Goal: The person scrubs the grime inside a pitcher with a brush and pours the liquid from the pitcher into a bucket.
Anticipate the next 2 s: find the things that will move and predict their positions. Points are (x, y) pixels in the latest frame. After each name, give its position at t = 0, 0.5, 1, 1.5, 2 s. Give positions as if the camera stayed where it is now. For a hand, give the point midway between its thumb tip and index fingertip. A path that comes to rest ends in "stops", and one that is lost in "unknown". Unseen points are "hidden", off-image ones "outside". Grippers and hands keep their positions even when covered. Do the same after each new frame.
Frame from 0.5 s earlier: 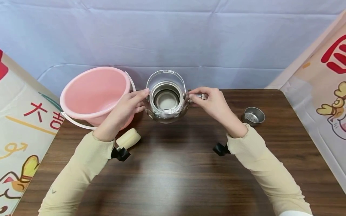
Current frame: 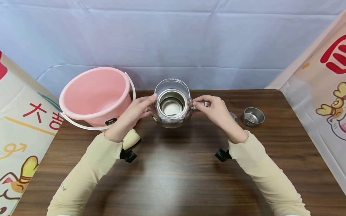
stainless steel kettle pitcher: (172, 108) (177, 113) (182, 117) (186, 119) (189, 122)
left hand: (160, 98) (167, 105) (173, 110) (178, 113) (181, 115)
right hand: (197, 102) (200, 109) (205, 113) (209, 115) (211, 117)

